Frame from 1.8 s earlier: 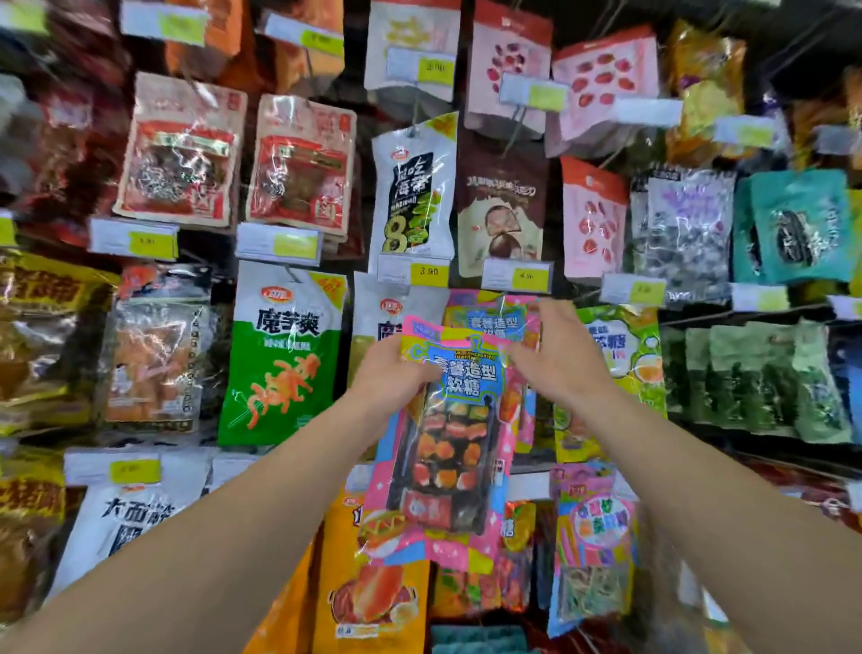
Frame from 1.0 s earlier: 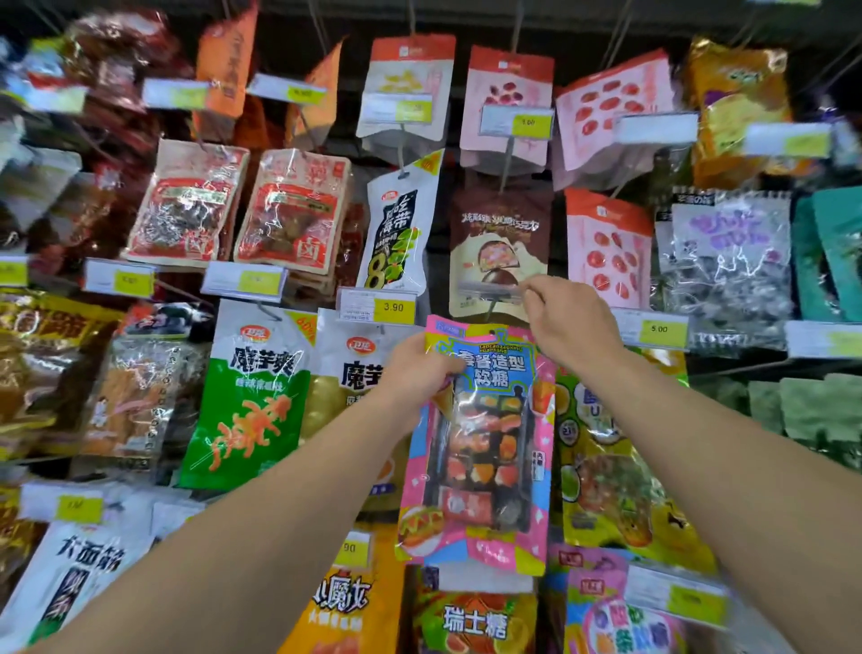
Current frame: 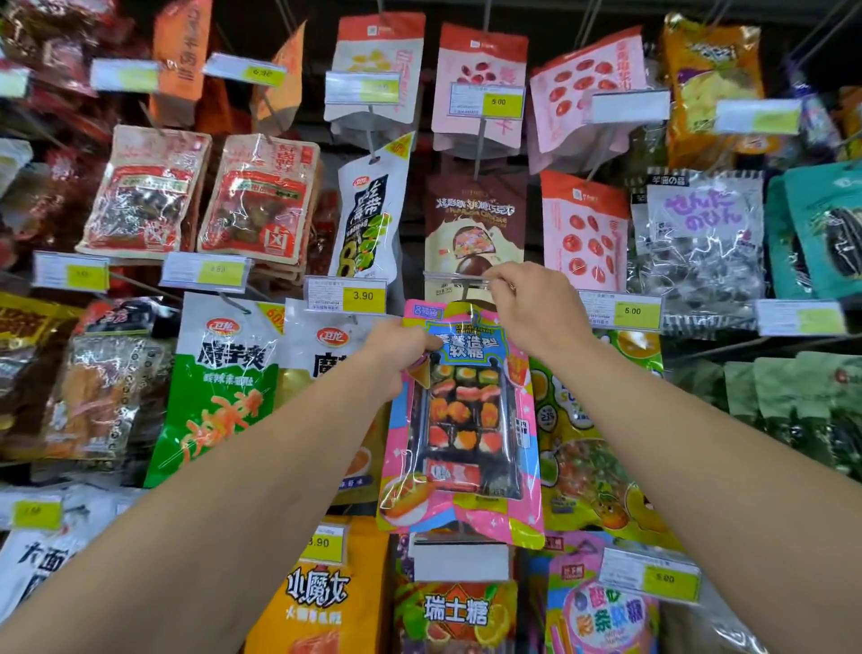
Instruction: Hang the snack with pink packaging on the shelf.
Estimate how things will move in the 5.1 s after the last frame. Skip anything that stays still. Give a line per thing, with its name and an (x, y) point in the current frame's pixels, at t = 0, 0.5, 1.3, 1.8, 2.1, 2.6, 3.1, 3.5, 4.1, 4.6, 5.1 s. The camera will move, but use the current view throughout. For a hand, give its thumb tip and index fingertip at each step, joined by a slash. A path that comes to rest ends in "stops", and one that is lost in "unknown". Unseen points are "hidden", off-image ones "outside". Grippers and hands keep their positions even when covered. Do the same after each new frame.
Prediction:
pink sushi gummy pack: (463, 425) (469, 422) (437, 428) (258, 424) hidden hidden hidden hidden hidden hidden hidden
hinged price tag holder: (455, 279) (463, 286) (465, 297) stops
left hand: (439, 345)/(434, 338) (443, 352)/(438, 347) (413, 454)/(390, 418) (379, 507)/(376, 463) outside/(304, 594) unknown
right hand: (498, 275)/(483, 276) (497, 290)/(487, 273) (471, 466)/(503, 418) (435, 516)/(480, 459) outside/(408, 627) unknown

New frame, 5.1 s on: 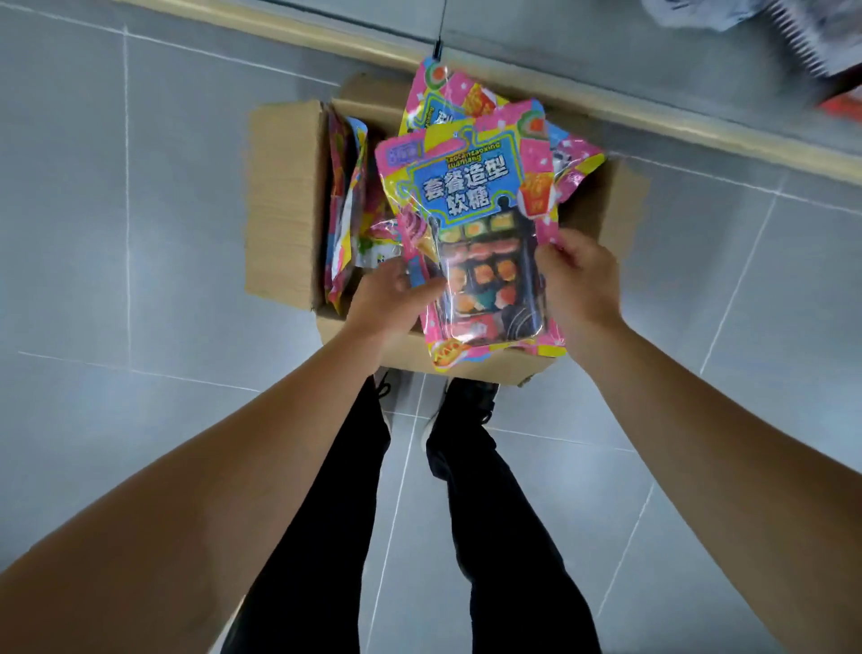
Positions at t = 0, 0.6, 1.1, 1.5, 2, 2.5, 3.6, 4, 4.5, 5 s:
pink sushi gummy pack: (474, 240) (569, 393) hidden hidden hidden hidden hidden hidden hidden hidden
left hand: (451, 280)/(438, 279) (320, 532)/(349, 474) unknown
right hand: (542, 249)/(534, 260) outside/(850, 464) unknown

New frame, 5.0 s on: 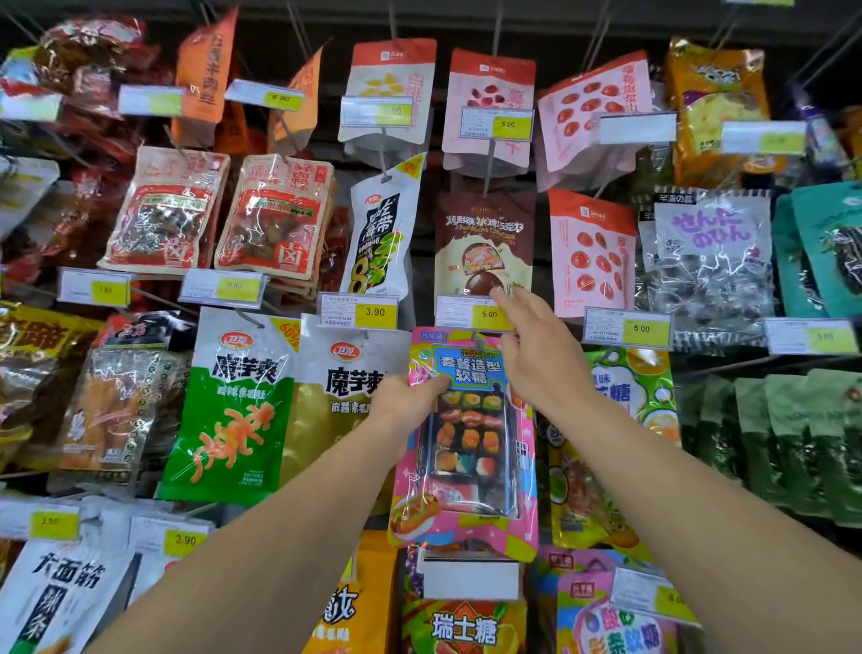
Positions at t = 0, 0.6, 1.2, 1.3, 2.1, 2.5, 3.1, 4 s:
pink sushi gummy pack: (467, 440) (476, 434) (486, 421) (487, 436) stops
left hand: (452, 376)/(443, 389) (438, 477)/(419, 450) (404, 511)/(391, 463) (367, 544)/(371, 491) unknown
right hand: (508, 331)/(499, 288) (495, 498)/(521, 453) (465, 539)/(510, 487) (440, 580)/(486, 516) unknown

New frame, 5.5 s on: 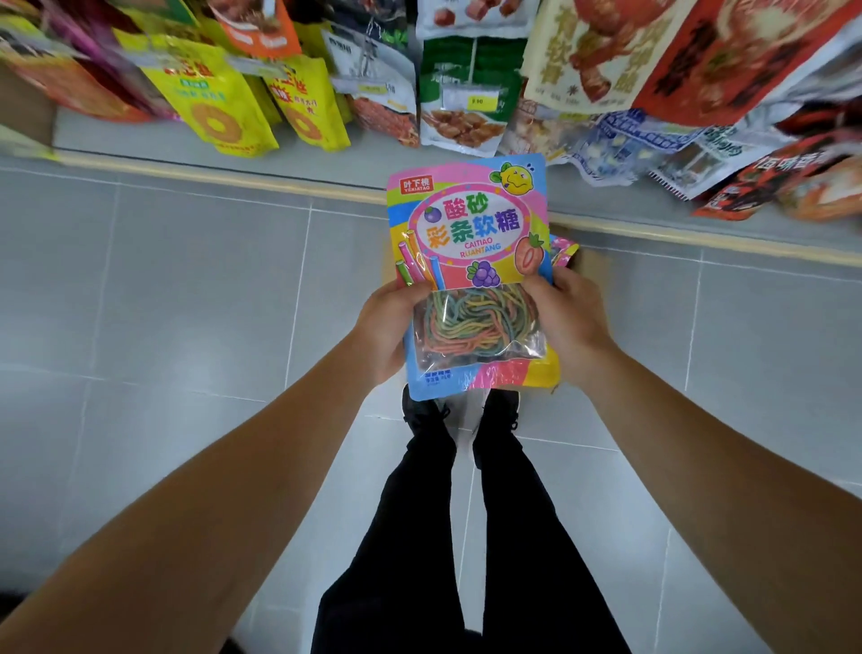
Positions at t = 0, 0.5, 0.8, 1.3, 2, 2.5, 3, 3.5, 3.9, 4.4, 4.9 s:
pink rainbow candy strips pack: (473, 276) (806, 344) outside hidden hidden hidden hidden hidden hidden hidden hidden
left hand: (442, 290)/(450, 279) (695, 341)/(722, 324) outside unknown
right hand: (516, 256)/(522, 294) outside unknown

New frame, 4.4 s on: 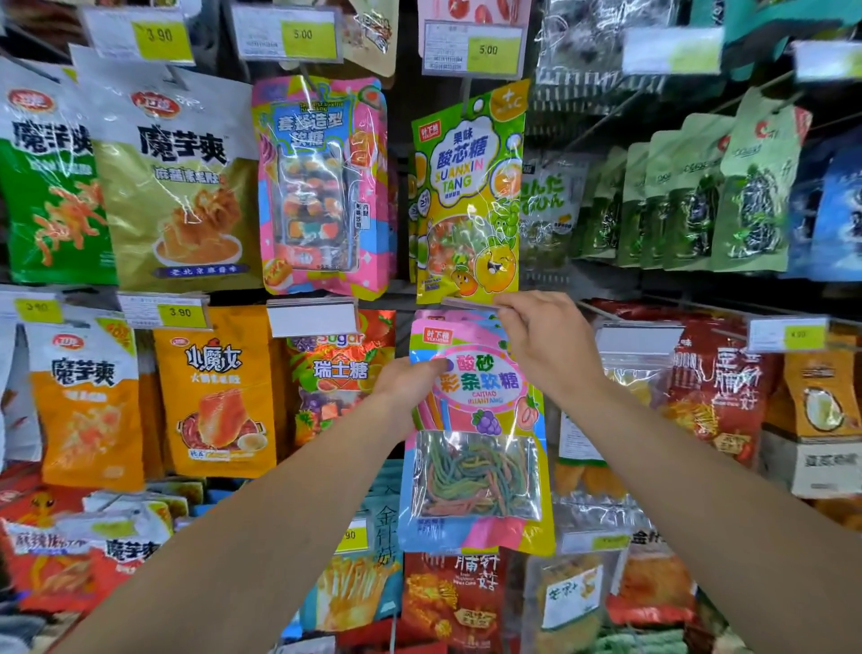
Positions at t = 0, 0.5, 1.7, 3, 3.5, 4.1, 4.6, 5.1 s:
pink rainbow candy strips pack: (475, 434) (484, 436) (484, 449) (476, 425) (473, 425) (479, 426) (473, 425) (465, 396)
hinged price tag holder: (469, 303) (473, 303) (474, 301) (477, 300) (475, 294) (476, 294) (480, 323) (480, 323)
left hand: (455, 364)/(445, 370) (459, 365)/(447, 372) (463, 358)/(459, 380) (451, 339)/(444, 362) (448, 338)/(445, 359) (449, 340)/(441, 367) (444, 348)/(431, 371) (418, 423)/(412, 443)
right hand: (504, 309)/(496, 301) (508, 303)/(498, 299) (511, 299)/(499, 305) (508, 298)/(546, 301) (515, 278)/(514, 304) (519, 284)/(513, 307) (501, 415)/(521, 372) (473, 455)/(503, 400)

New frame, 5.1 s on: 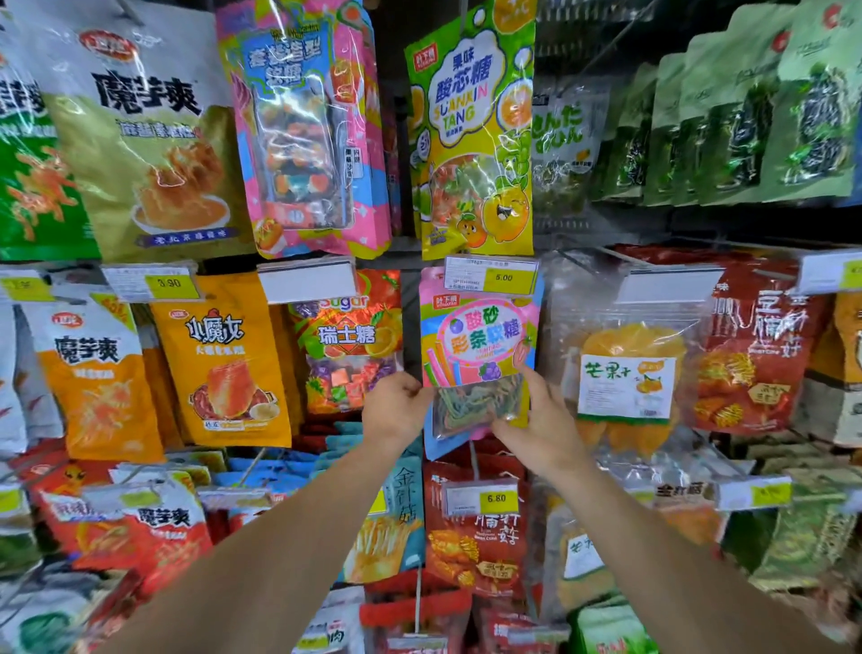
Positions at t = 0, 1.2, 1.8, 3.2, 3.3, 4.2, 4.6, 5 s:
pink rainbow candy strips pack: (477, 357) (366, 440) hidden hidden hidden hidden hidden hidden
left hand: (430, 386)/(424, 406) outside outside outside outside outside outside outside
right hand: (488, 417)/(519, 359) outside outside outside outside outside outside outside

